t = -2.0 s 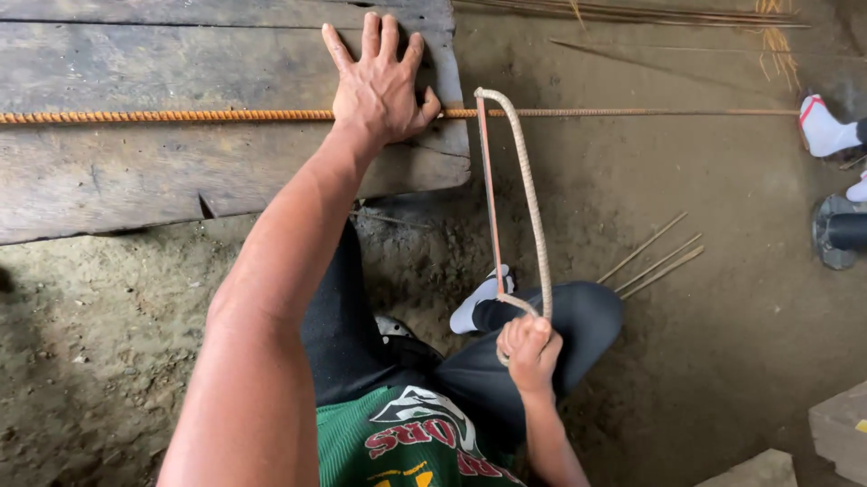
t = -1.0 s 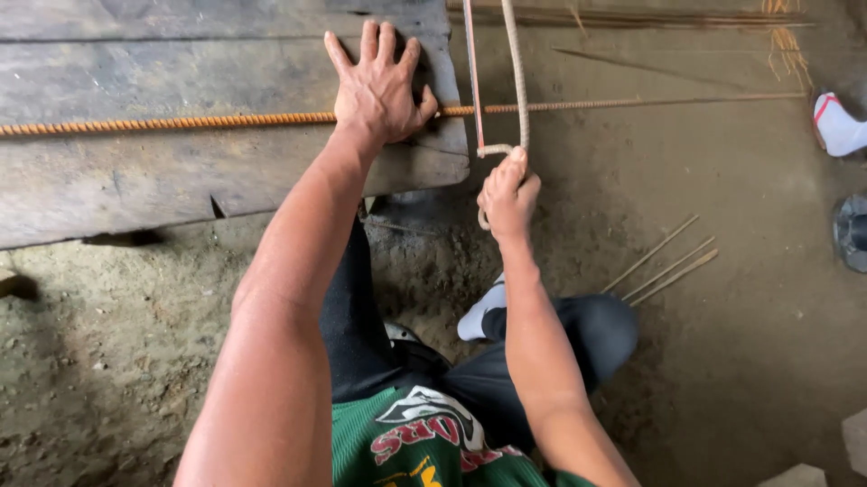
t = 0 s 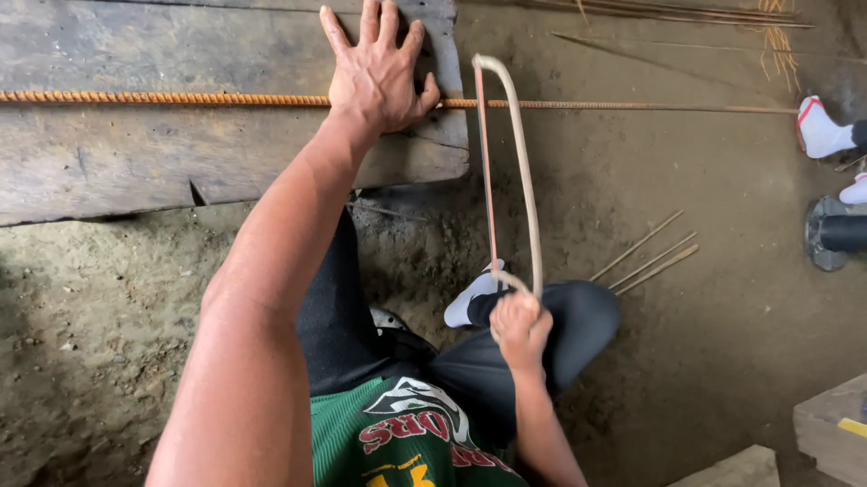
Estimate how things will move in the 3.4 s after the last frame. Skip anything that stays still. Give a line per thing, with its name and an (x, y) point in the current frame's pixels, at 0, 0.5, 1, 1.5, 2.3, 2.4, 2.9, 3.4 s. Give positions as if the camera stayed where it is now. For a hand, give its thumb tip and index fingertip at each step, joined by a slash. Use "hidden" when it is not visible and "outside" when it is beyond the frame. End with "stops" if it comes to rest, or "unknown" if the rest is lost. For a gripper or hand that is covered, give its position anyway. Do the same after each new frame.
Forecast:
hacksaw with bent rebar frame: (509, 189) (505, 95) (506, 71) (516, 190) (521, 102) (522, 99) (526, 96) (511, 107)
left hand: (433, 80)/(415, 27) (431, 78)/(414, 26) (432, 77)/(414, 26) (433, 77)/(417, 23) (448, 80)/(430, 32) stops
right hand: (527, 299)/(524, 310) (531, 203)/(517, 215) (529, 179)/(519, 187) (531, 291)/(529, 308) (530, 168)/(493, 170) (532, 167)/(495, 172) (535, 163)/(503, 186) (518, 163)/(495, 194)

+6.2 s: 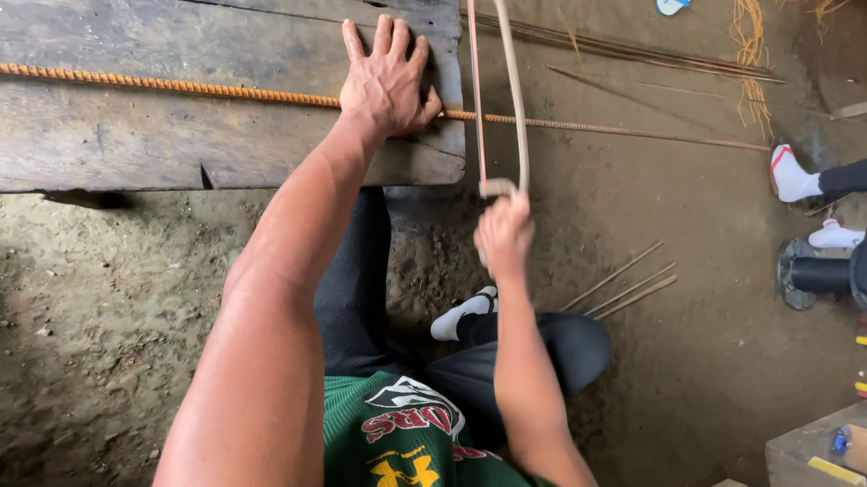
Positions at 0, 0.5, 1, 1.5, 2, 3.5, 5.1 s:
hacksaw with bent rebar frame: (500, 114) (508, 218) (504, 142) (502, 92) (506, 141) (502, 86) (486, 127)
right hand: (521, 213)/(503, 236) (531, 311)/(513, 334) (527, 247)/(495, 260) (522, 184)/(499, 202) (534, 243)/(504, 271) (527, 178)/(499, 209) (500, 236)/(498, 235)

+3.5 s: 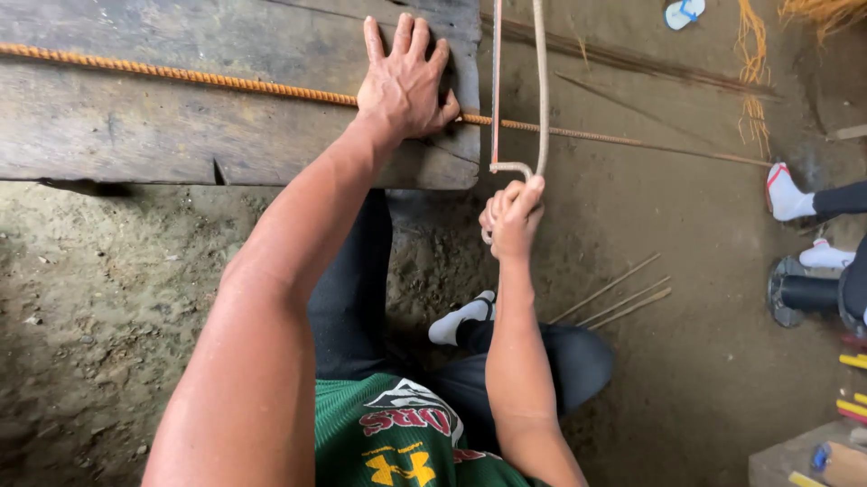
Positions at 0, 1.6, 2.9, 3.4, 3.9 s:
hacksaw with bent rebar frame: (520, 95) (496, 133) (496, 112) (508, 97) (512, 207)
right hand: (540, 189)/(509, 219) (505, 243)/(503, 243) (492, 230)/(488, 219) (515, 206)/(501, 212) (525, 307)/(507, 329)

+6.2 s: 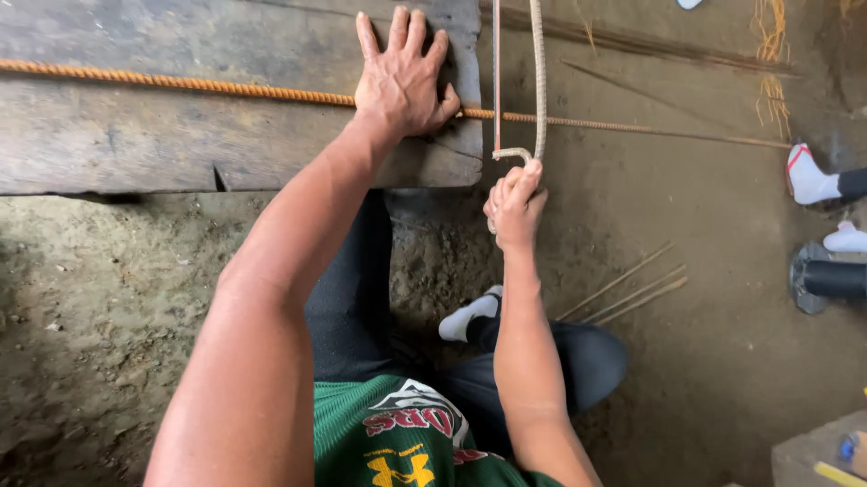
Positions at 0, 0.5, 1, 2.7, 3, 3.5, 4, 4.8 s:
hacksaw with bent rebar frame: (519, 84) (523, 170) (519, 153) (519, 91) (512, 50) (529, 64) (513, 57) (518, 211)
left hand: (450, 90)/(438, 32) (452, 93)/(440, 29) (451, 91)/(439, 28) (457, 91)/(447, 31) (472, 99)/(461, 55) (426, 66)/(409, 30) (425, 67)/(415, 32) (420, 55)/(409, 7)
right hand: (538, 186)/(513, 200) (531, 273)/(524, 286) (535, 271)/(523, 262) (525, 191)/(517, 213) (506, 151)/(487, 183) (532, 149)/(505, 173) (532, 136)/(502, 159) (544, 312)/(532, 322)

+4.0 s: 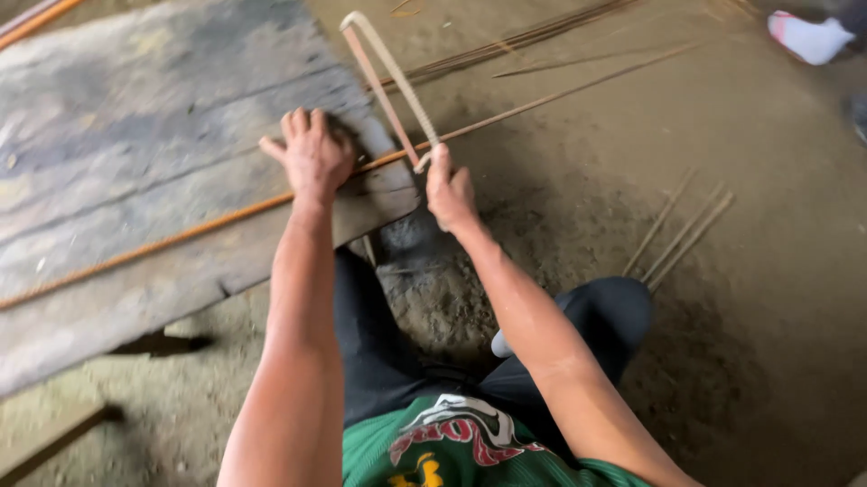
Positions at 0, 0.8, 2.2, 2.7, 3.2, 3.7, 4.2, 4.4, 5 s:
hacksaw with bent rebar frame: (394, 100) (485, 209) (473, 206) (457, 188) (425, 122) (436, 129) (473, 200) (432, 115) (439, 139)
left hand: (338, 141)/(321, 123) (332, 135)/(310, 109) (330, 139)/(313, 109) (334, 136)/(315, 112) (331, 132)/(307, 106) (335, 131)/(308, 103) (333, 135)/(317, 111) stops
right hand: (438, 145)/(437, 175) (550, 284)/(546, 299) (529, 277)/(524, 307) (514, 263)/(507, 292) (486, 191)/(474, 212) (494, 205)/(483, 215) (530, 276)/(525, 296) (489, 193)/(477, 189) (493, 224)/(488, 242)

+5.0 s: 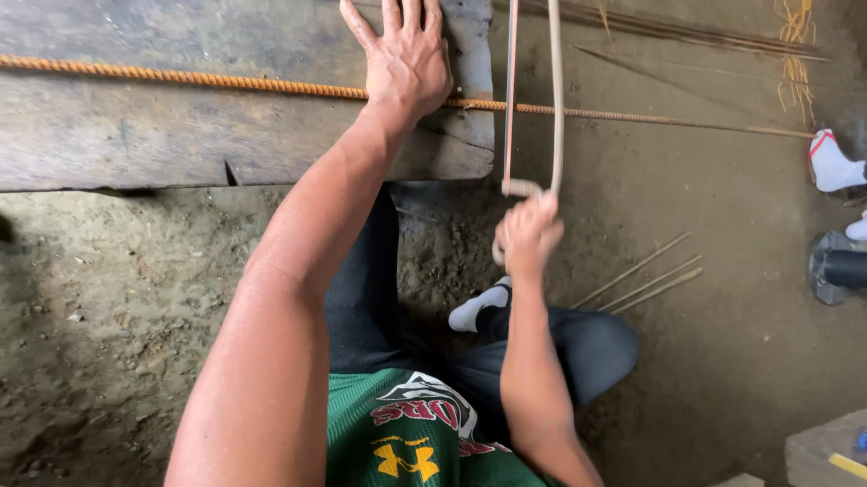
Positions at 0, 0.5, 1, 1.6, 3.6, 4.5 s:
hacksaw with bent rebar frame: (535, 111) (533, 202) (534, 147) (538, 111) (534, 139) (538, 183)
left hand: (427, 45)/outside (428, 51)/(430, 2) (437, 41)/outside stops
right hand: (541, 230)/(525, 246) (549, 305)/(529, 310) (550, 248)/(530, 276) (559, 207)/(531, 229) (550, 255)/(536, 261) (547, 286)/(538, 307)

